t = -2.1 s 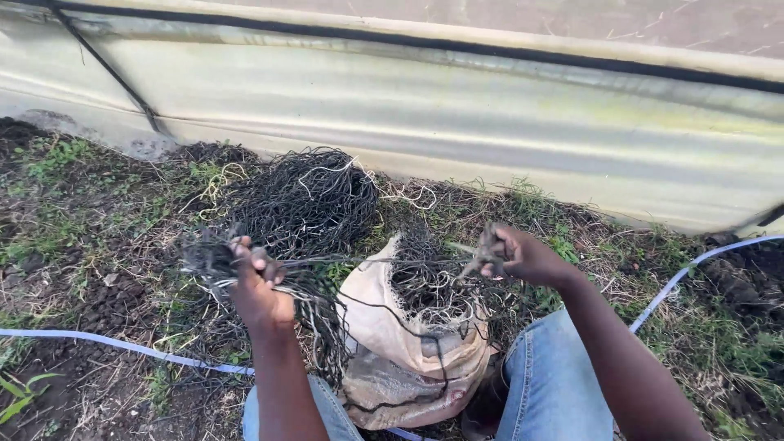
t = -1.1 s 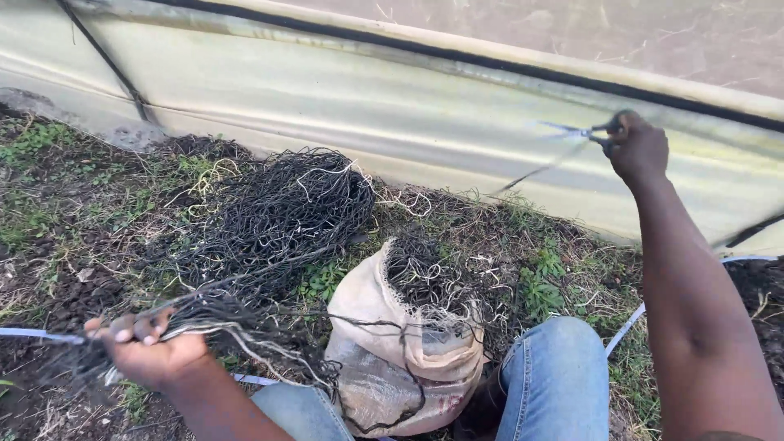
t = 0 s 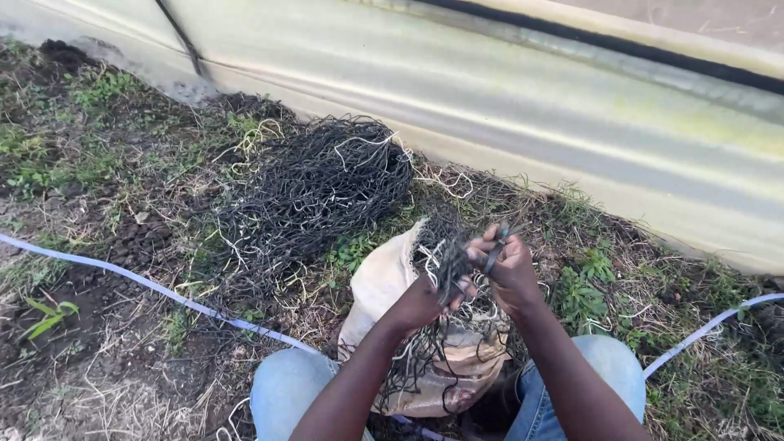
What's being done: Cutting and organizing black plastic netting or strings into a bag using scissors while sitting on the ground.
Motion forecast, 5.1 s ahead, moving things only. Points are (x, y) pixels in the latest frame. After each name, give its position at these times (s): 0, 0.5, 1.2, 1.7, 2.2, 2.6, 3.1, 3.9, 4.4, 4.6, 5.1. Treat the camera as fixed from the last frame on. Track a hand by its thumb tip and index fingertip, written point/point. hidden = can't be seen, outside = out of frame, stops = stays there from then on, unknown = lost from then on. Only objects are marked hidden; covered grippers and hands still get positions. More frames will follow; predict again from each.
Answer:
scissors with dark handles: (495, 249) (426, 305) (526, 217) (458, 233) (454, 223) (507, 200) (529, 217) (494, 228) (571, 215) (530, 222) (496, 239)
bundle of black and white strings: (448, 279) (199, 274) (149, 258) (384, 264) (391, 257) (388, 247) (423, 258) (370, 259) (354, 246) (363, 245) (429, 260)
left hand: (465, 282)/(458, 306) (151, 249)/(167, 245) (172, 241)/(180, 243) (378, 245)/(391, 249) (397, 238)/(408, 248) (398, 238)/(418, 248) (438, 274)/(449, 282) (370, 232)/(380, 226) (372, 235)/(370, 228) (384, 240)/(391, 245) (459, 274)/(444, 307)
right hand: (474, 249)/(487, 236) (416, 318)/(421, 288) (504, 239)/(518, 221) (451, 248)/(467, 239) (438, 235)/(455, 224) (475, 224)/(490, 198) (497, 235)/(509, 218) (475, 252)/(487, 229) (555, 228)/(562, 212) (524, 250)/(540, 226) (471, 260)/(485, 244)

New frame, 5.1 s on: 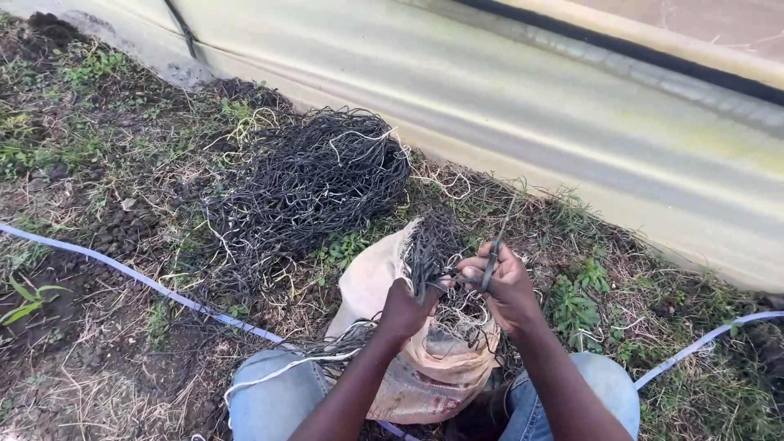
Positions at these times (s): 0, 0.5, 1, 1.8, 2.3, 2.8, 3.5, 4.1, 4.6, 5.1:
scissors with dark handles: (495, 249) (505, 251) (551, 227) (526, 248) (500, 235) (611, 227) (508, 297) (447, 280) (378, 417) (474, 245)
bundle of black and white strings: (423, 267) (437, 289) (269, 267) (435, 291) (232, 286) (274, 255) (181, 296) (316, 274) (205, 298) (339, 268)
left hand: (453, 284)/(435, 317) (456, 301)/(433, 318) (250, 237)/(273, 246) (453, 313)/(456, 305) (183, 271)/(191, 271) (295, 268)/(295, 272) (149, 268)/(181, 267) (307, 238)/(326, 265) (130, 301)/(171, 284) (342, 234)/(359, 257)
right hand: (467, 269)/(483, 252) (474, 263)/(495, 249) (541, 230)/(508, 234) (490, 254)/(479, 247) (486, 258)/(501, 240) (584, 247)/(609, 235) (506, 343)/(467, 329) (426, 297)/(439, 258) (366, 430)/(383, 418) (491, 267)/(496, 251)

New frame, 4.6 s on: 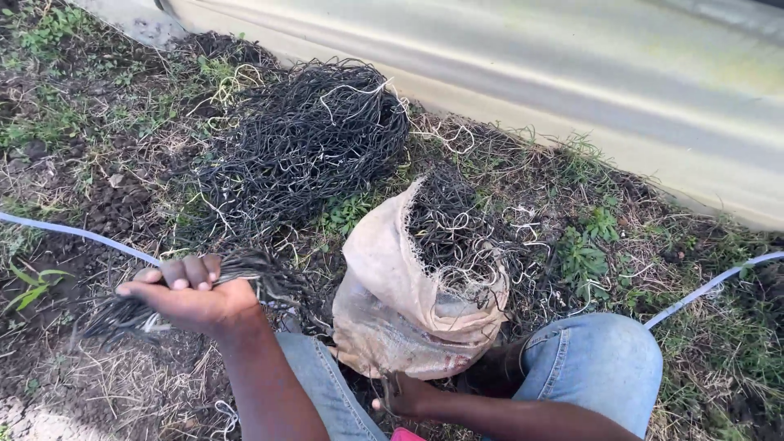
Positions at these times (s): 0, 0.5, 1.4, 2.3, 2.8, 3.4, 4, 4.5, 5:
scissors with dark handles: (387, 390) (474, 212) (536, 205) (578, 196) (781, 225) (565, 190) (514, 224) (509, 221) (461, 239)
bundle of black and white strings: (196, 292) (337, 249) (375, 238) (351, 243) (318, 249) (309, 251) (426, 249) (421, 252) (214, 276)
left hand: (112, 302)/(156, 280) (338, 213)/(358, 236) (396, 230)/(409, 238) (350, 224)/(360, 232) (325, 238)/(335, 223) (318, 214)/(320, 218) (459, 259)/(459, 263) (428, 250)/(443, 274) (161, 247)/(193, 247)
right hand: (376, 404)/(392, 389) (493, 234)/(498, 217) (511, 223)/(515, 204) (554, 198)/(562, 191) (716, 193)/outside (564, 216)/(585, 194) (476, 251)/(488, 230) (466, 246)/(469, 230) (459, 266)/(468, 241)

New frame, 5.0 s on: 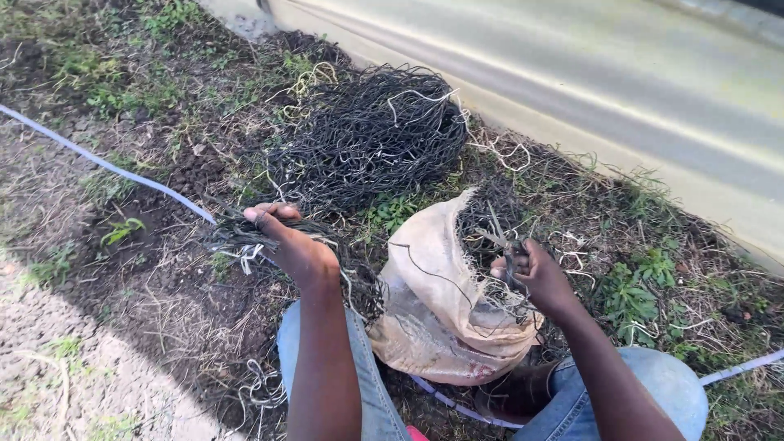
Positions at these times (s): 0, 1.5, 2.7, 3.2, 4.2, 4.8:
scissors with dark handles: (507, 250) (598, 218) (578, 208) (478, 234) outside (672, 219)
bundle of black and white strings: (282, 239) (380, 203) (480, 307) (420, 260) (494, 304) (339, 213)
left hand: (245, 205)/(269, 211) (394, 194)/(408, 217) (473, 318)/(472, 315) (424, 223)/(434, 244) (511, 336)/(520, 325) (352, 214)/(367, 221)
right hand: (502, 276)/(514, 254) (617, 242)/(636, 224) (552, 211)/(564, 213) (484, 252)/(489, 233) (763, 211)/outside (622, 217)/(661, 206)

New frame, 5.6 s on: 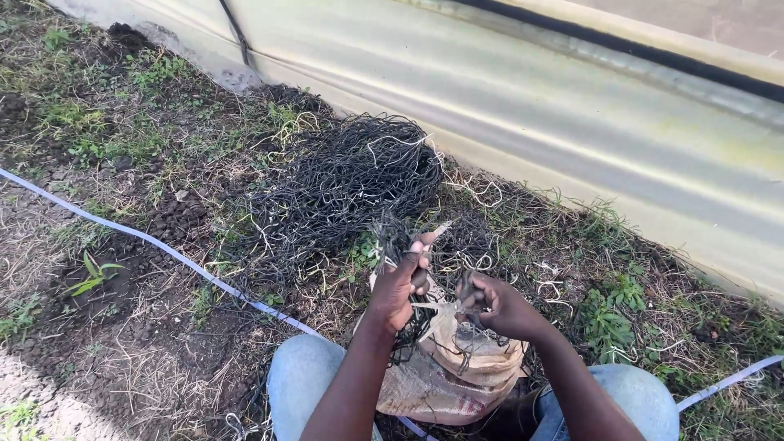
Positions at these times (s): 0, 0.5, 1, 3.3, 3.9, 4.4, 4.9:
scissors with dark handles: (451, 306) (519, 293) (782, 278) hidden (630, 296) (651, 34) (484, 215)
bundle of black and white strings: (398, 263) (365, 255) (278, 257) (276, 231) (218, 215) (158, 198) (482, 259)
left hand: (416, 246)/(429, 238) (367, 230)/(384, 224) (275, 231)/(289, 228) (298, 211)/(285, 212) unknown
right hand: (477, 318)/(464, 294) (522, 305)/(514, 280) (746, 288)/(754, 247) unknown

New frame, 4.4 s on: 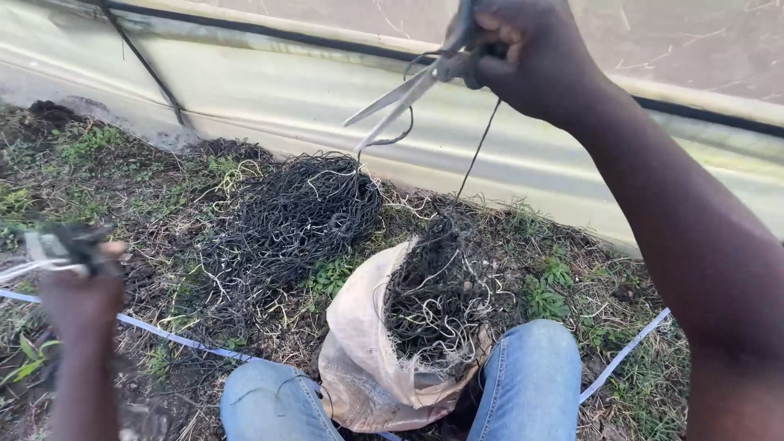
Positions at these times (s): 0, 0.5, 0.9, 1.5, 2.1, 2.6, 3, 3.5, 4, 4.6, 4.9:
scissors with dark handles: (435, 71) (342, 216) (376, 158) (416, 271) (442, 246) (433, 260) (454, 244) (423, 252) (417, 257) (485, 231) (429, 248)
bundle of black and white strings: (71, 251) (403, 266) (384, 274) (359, 263) (376, 275) (382, 267) (377, 268) (377, 270) (380, 271) (338, 252) (353, 257)
left hand: (107, 255)/(101, 243) (426, 275)/(411, 291) (397, 285)/(389, 286) (379, 273)/(366, 269) (397, 278)/(380, 289) (407, 280)/(392, 295) (392, 278)/(376, 291) (390, 282)/(380, 295) (392, 285)/(373, 303) (364, 264)/(354, 270) (372, 269)/(368, 281)
right hand: (450, 70)/(458, 56) (377, 204)/(375, 189) (406, 163)/(410, 147) (445, 285)/(435, 244) (420, 262)/(430, 247) (421, 280)/(429, 255) (435, 261)/(449, 243) (411, 271)/(425, 257) (412, 270)/(426, 255) (461, 243)/(483, 237) (410, 261)/(427, 247)

